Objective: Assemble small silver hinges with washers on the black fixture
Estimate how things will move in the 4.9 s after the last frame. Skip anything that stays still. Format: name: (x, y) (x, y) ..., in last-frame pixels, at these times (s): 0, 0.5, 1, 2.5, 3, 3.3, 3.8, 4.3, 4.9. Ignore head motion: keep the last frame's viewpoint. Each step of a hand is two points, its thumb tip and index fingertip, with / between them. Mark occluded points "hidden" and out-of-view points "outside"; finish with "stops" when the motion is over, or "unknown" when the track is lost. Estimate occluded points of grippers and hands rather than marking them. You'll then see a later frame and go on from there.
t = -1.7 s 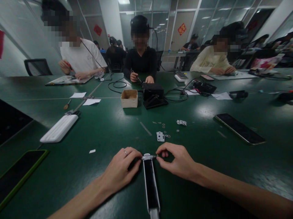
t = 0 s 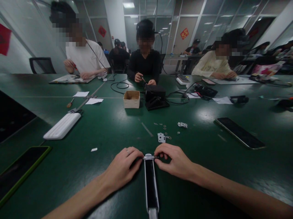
long black fixture with silver edges: (151, 183) (151, 183) (151, 182) (150, 182) (148, 177) (148, 177) (148, 166) (148, 161) (148, 161)
left hand: (139, 158)/(144, 159) (139, 159)/(145, 159) (139, 159)/(145, 160) (138, 160)/(143, 159) (137, 161)/(140, 153) (140, 175)/(145, 170) (132, 163)/(136, 164) (135, 163)/(137, 161) (139, 161)/(141, 160)
right hand: (157, 159)/(155, 158) (157, 160)/(155, 158) (158, 160)/(156, 155) (162, 138)/(161, 136) (159, 141)/(157, 142) (145, 172)/(144, 173) (160, 160)/(158, 158) (160, 157)/(156, 158) (159, 158)/(155, 159)

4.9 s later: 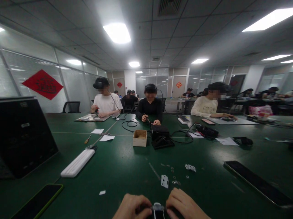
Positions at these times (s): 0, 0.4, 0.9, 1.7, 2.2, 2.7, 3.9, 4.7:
long black fixture with silver edges: (159, 213) outside outside outside outside outside outside outside
left hand: (149, 211)/(152, 210) (151, 210)/(153, 206) (152, 210)/(154, 209) (156, 209)/(158, 205) (146, 206)/(149, 205) (149, 210)/(153, 209) (151, 214)/(153, 203) (153, 213)/(156, 207)
right hand: (172, 209)/(166, 211) (179, 179)/(175, 178) (176, 181)/(173, 181) (157, 205)/(158, 211) (169, 205)/(170, 206) (170, 209)/(169, 212) (180, 176)/(179, 177) (156, 208)/(154, 213)

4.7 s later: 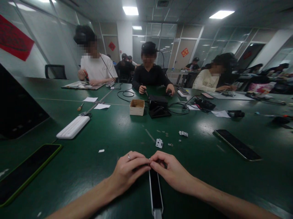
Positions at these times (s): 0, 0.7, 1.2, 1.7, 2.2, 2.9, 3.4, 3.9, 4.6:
long black fixture with silver edges: (155, 187) (156, 185) (156, 186) (155, 187) (154, 187) (154, 187) (154, 188) (154, 181) (153, 180)
right hand: (150, 163)/(148, 166) (162, 163)/(161, 163) (162, 163)/(161, 164) (162, 164)/(160, 165) (161, 165)/(160, 166) (161, 165)/(160, 166) (162, 165)/(160, 166) (167, 146)/(165, 147) (171, 136)/(169, 136)

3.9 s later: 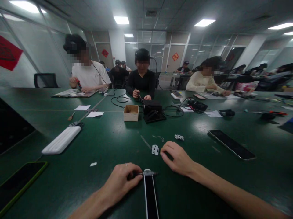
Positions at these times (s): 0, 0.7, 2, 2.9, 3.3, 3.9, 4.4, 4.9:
long black fixture with silver edges: (151, 195) (150, 195) (150, 211) (150, 205) (149, 204) (149, 209) (149, 209) (150, 200)
silver hinge bracket: (155, 150) (155, 150) (155, 150) (155, 150) (155, 150) (155, 151) (141, 179) (133, 173)
left hand: (140, 177)/(143, 176) (141, 178)/(144, 174) (141, 184)/(146, 177) (139, 178)/(143, 176) (141, 177)/(146, 174) (138, 173)/(140, 160) (144, 182)/(146, 172) (134, 170)/(134, 170)
right hand: (163, 154)/(161, 155) (166, 142)/(165, 142) (145, 177)/(146, 180) (158, 176)/(156, 177) (158, 175)/(156, 177) (162, 151)/(157, 151) (148, 185)/(145, 185) (158, 175)/(157, 175)

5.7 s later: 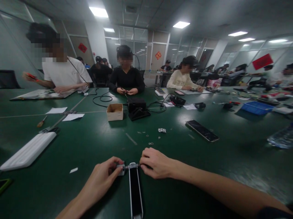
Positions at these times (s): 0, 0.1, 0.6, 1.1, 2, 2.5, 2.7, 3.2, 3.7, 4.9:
silver hinge bracket: (162, 130) (162, 130) (162, 130) (157, 138) (142, 161) (144, 164) (143, 163) (142, 165) stops
left hand: (123, 166)/(124, 167) (123, 166)/(125, 167) (124, 171)/(125, 169) (123, 171)/(124, 174) (123, 171)/(124, 172) (122, 172)/(124, 173) (122, 172)/(124, 172) (123, 172)/(126, 171) stops
right hand: (142, 168)/(142, 167) (142, 168)/(142, 166) (142, 166)/(142, 166) (151, 141)/(152, 141) (147, 167)/(146, 167) (141, 171)/(140, 164) (140, 173)/(139, 164) (142, 166)/(142, 157) (152, 145)/(150, 144) (142, 167)/(140, 166)

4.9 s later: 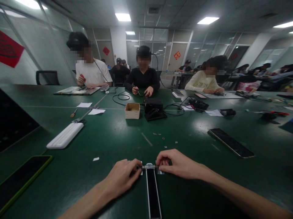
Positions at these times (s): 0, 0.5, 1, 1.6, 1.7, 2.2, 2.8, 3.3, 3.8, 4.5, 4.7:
long black fixture with silver edges: (153, 192) (152, 185) (152, 187) (154, 193) stops
small silver nut: (166, 147) (166, 147) (166, 147) (166, 147) (166, 147) (166, 147) (166, 147) (166, 147) (165, 147) (160, 158) (158, 162)
left hand: (139, 170)/(142, 168) (139, 170)/(142, 169) (138, 169)/(141, 167) (145, 176)/(150, 172) (144, 174)/(149, 172) (138, 166)/(141, 167) (140, 169)/(142, 169) (140, 169)/(144, 169) (138, 170)/(141, 165) (139, 171)/(142, 169) (139, 170)/(142, 169)
right hand: (159, 169)/(157, 167) (160, 162)/(157, 158) (167, 143)/(165, 143) (148, 172)/(149, 172) (148, 171)/(149, 169) (162, 166)/(161, 167) (160, 167)/(159, 167) (160, 168)/(158, 168) (167, 150)/(165, 146) (161, 160)/(163, 166) (162, 163)/(158, 163)

